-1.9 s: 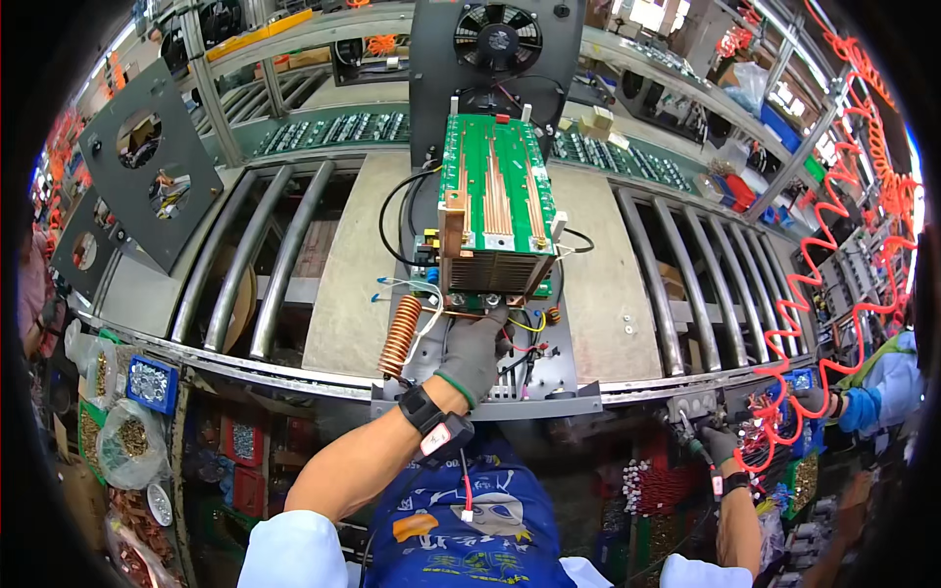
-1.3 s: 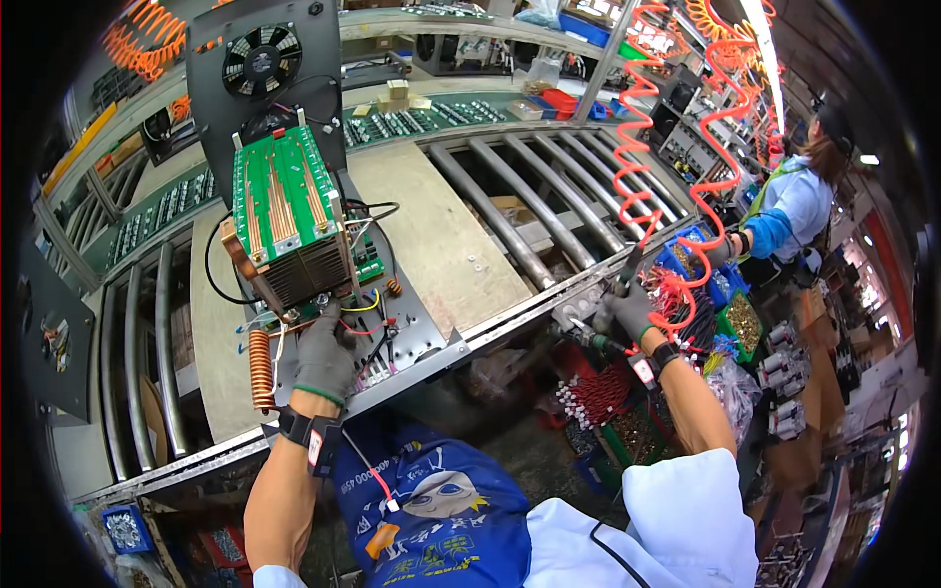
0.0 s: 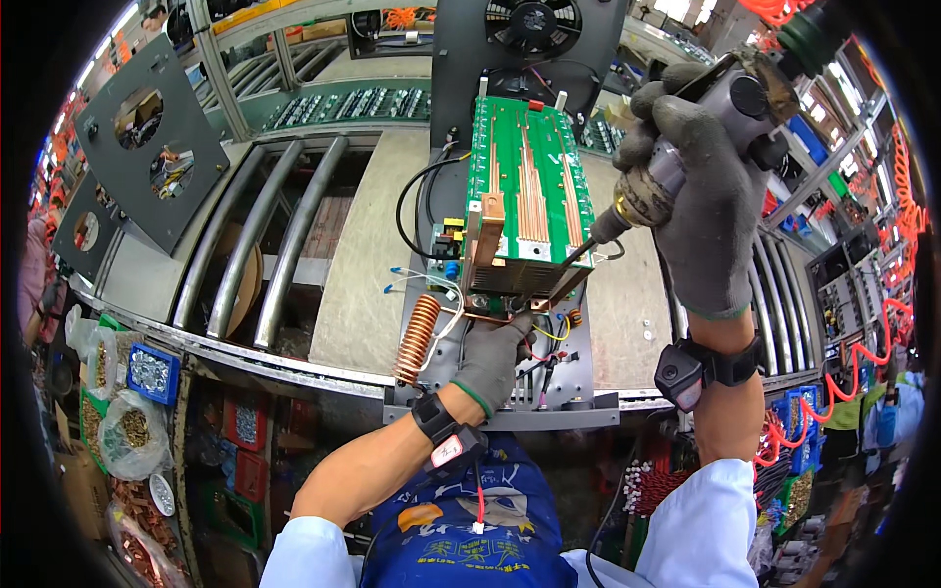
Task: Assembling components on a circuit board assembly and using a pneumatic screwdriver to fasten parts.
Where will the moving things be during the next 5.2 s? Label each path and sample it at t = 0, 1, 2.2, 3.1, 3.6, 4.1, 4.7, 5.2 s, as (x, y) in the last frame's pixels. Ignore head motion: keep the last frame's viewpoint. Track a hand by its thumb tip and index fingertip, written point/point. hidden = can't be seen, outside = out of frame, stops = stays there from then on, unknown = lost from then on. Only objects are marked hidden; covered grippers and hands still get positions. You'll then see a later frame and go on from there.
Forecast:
pneumatic screwdriver: (706, 135) (630, 153) (651, 94) (640, 84) (645, 94) (651, 127) (623, 171) (665, 106)
left hand: (527, 317)/(526, 314) (529, 315)/(533, 317) (550, 366)/(537, 349) (636, 113)/(612, 74) (541, 270)/(537, 281) (530, 314)/(527, 315) (534, 320)/(533, 318) (523, 314)/(526, 314)
right hand: (668, 105)/(658, 81) (616, 121)/(596, 98) (565, 137)/(559, 108) (539, 129)/(546, 107) (564, 129)/(558, 113) (597, 104)/(580, 91) (597, 104)/(566, 80) (593, 102)/(578, 67)

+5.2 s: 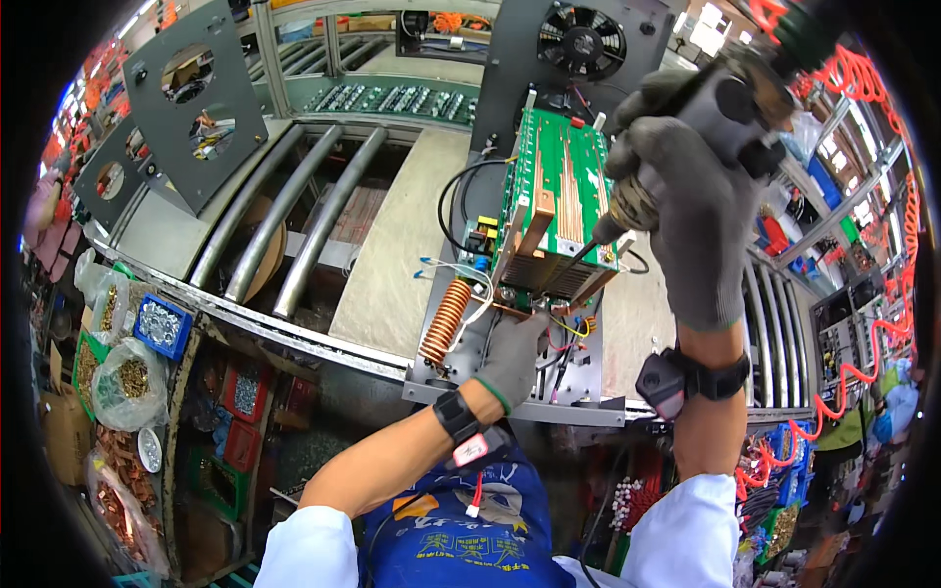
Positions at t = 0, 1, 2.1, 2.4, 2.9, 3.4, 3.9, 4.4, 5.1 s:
pneumatic screwdriver: (698, 132) (656, 160) (606, 173) (592, 175) (588, 184) (586, 185) (572, 185) (605, 99) (797, 57)
left hand: (544, 314)/(546, 314) (511, 369)/(495, 324) (487, 291)/(509, 296) (491, 291)/(506, 295) (490, 293)/(506, 299) (488, 293)/(504, 301) (492, 297)/(507, 306) (484, 289)/(499, 295) (509, 291)/(498, 249)
right hand: (646, 122)/(635, 94) (600, 157)/(582, 156) (602, 172)/(591, 174) (594, 178)/(585, 181) (589, 186)/(585, 188) (588, 182)/(585, 184) (555, 159)/(558, 161) (534, 123)/(540, 115) unknown

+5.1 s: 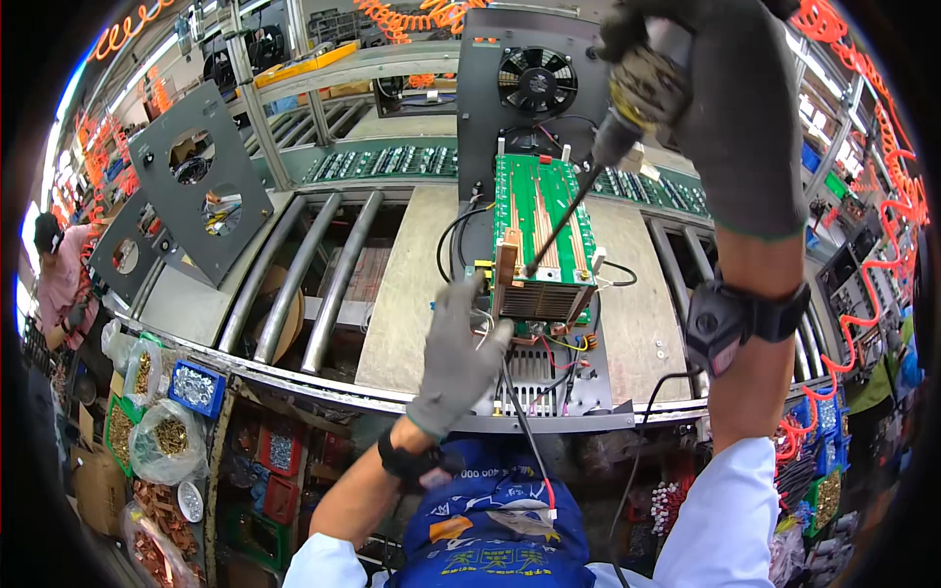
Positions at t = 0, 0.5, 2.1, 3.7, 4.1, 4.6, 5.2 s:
pneumatic screwdriver: (659, 62) (560, 53) (566, 27) (641, 106) (598, 74) (668, 18) (780, 377)
left hand: (503, 321)/(489, 286) (517, 291)/(500, 275) (524, 297)/(498, 277) (590, 291)/(584, 297) (579, 290)/(567, 299) (574, 279)/(562, 283) (564, 317)/(561, 312)
right hand: outside (511, 16)/(536, 11) outside (611, 47)/(604, 36) (602, 19)/(592, 16) outside (770, 368)/(775, 369)

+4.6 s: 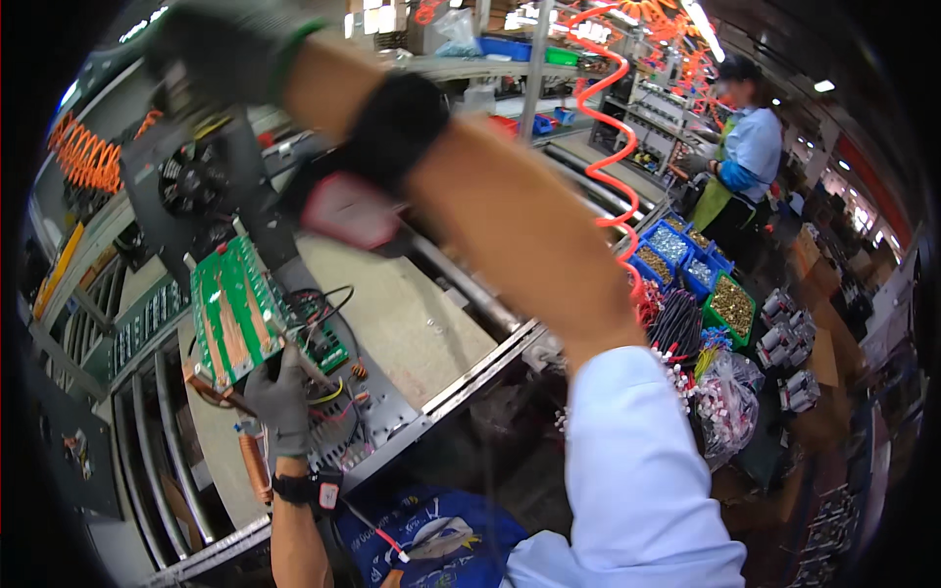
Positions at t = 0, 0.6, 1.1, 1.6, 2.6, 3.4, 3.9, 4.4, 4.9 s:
pneumatic screwdriver: (179, 81) (581, 259) (593, 317) (586, 359) hidden hidden hidden hidden hidden
black cable with red end and white plug: (362, 520) (362, 520) (362, 520) (362, 520) (338, 506) (346, 459) (346, 417) (351, 381) (359, 393)
left hand: (287, 343)/(288, 349) (294, 384)/(295, 378) (286, 456)/(283, 448) (292, 457)/(281, 450) (258, 436)/(262, 437) (292, 441)/(267, 438) (276, 439)/(265, 440) (329, 422)/(321, 424) (344, 449)/(344, 444)
right hand: (155, 67)/(164, 68) (563, 260)/(572, 256) (580, 328)/(585, 322) (592, 348)/(595, 346) (339, 488)/(314, 474) (339, 463)/(356, 455) (378, 412)/(393, 402) (363, 375)/(371, 364) (380, 385)/(378, 370)

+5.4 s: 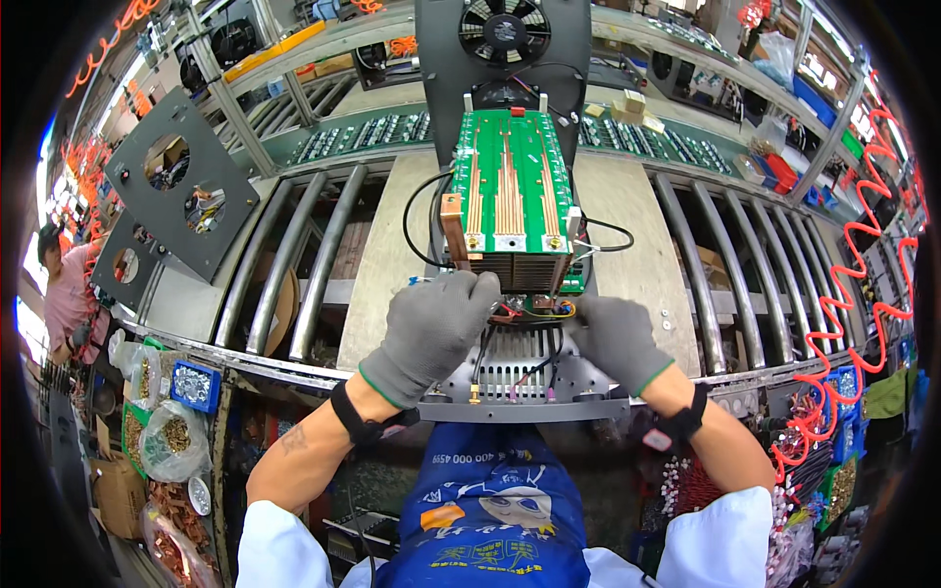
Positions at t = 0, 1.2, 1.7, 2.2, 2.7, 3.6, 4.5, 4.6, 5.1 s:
black cable with red end and white plug: (541, 325) (589, 323) (589, 323) (589, 323) (570, 322) (555, 324) (535, 324) (539, 321) (557, 324)
left hand: (488, 302)/(484, 284) (458, 256)/(475, 228) (449, 277)/(480, 223) (460, 261)/(460, 246) (466, 264)/(452, 250) (487, 395)/(489, 371) (496, 396)/(494, 384) (500, 399)/(496, 387) (583, 381)/(539, 387)
right hand: (571, 326)/(580, 318) (505, 291)/(507, 289) (491, 279)/(504, 281) (491, 281)/(500, 276) (620, 335)/(620, 329) (585, 303)/(580, 290) (558, 313)/(562, 310) (560, 313)/(566, 304) (617, 353)/(612, 349)

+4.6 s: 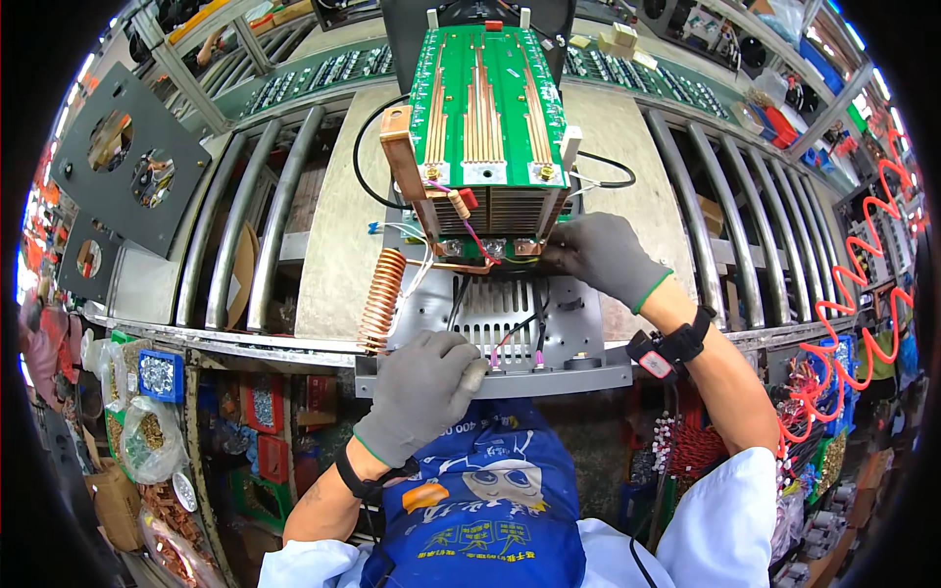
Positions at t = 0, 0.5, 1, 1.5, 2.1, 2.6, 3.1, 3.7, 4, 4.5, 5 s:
metal chassis with green circuit board assembly: (485, 179) (485, 179) (485, 179) (485, 179) (483, 179) (475, 179) (464, 168) (465, 147) (463, 140) (457, 137) (468, 139)
black cable with red end and white plug: (522, 270) (544, 274) (540, 287) (544, 281) (532, 275) stops
left hand: (479, 368)/(474, 353) (576, 343)/(524, 347) (574, 335)/(566, 333) (583, 400)/(545, 355) (461, 414)/(447, 374) (425, 405)/(419, 379) (433, 382)/(416, 356) (424, 356)/(412, 337) (425, 358)/(413, 340) (420, 359)/(408, 336) (417, 348)/(406, 333)
right hand: (547, 260)/(553, 250) (614, 308)/(608, 303) (605, 307)/(595, 308) (590, 307)/(582, 290) (627, 350)/(612, 334) (609, 348)/(596, 336) (588, 336)/(578, 333) (578, 320)/(565, 325) (577, 322)/(565, 325) (566, 316)/(562, 307) (560, 307)/(553, 303)

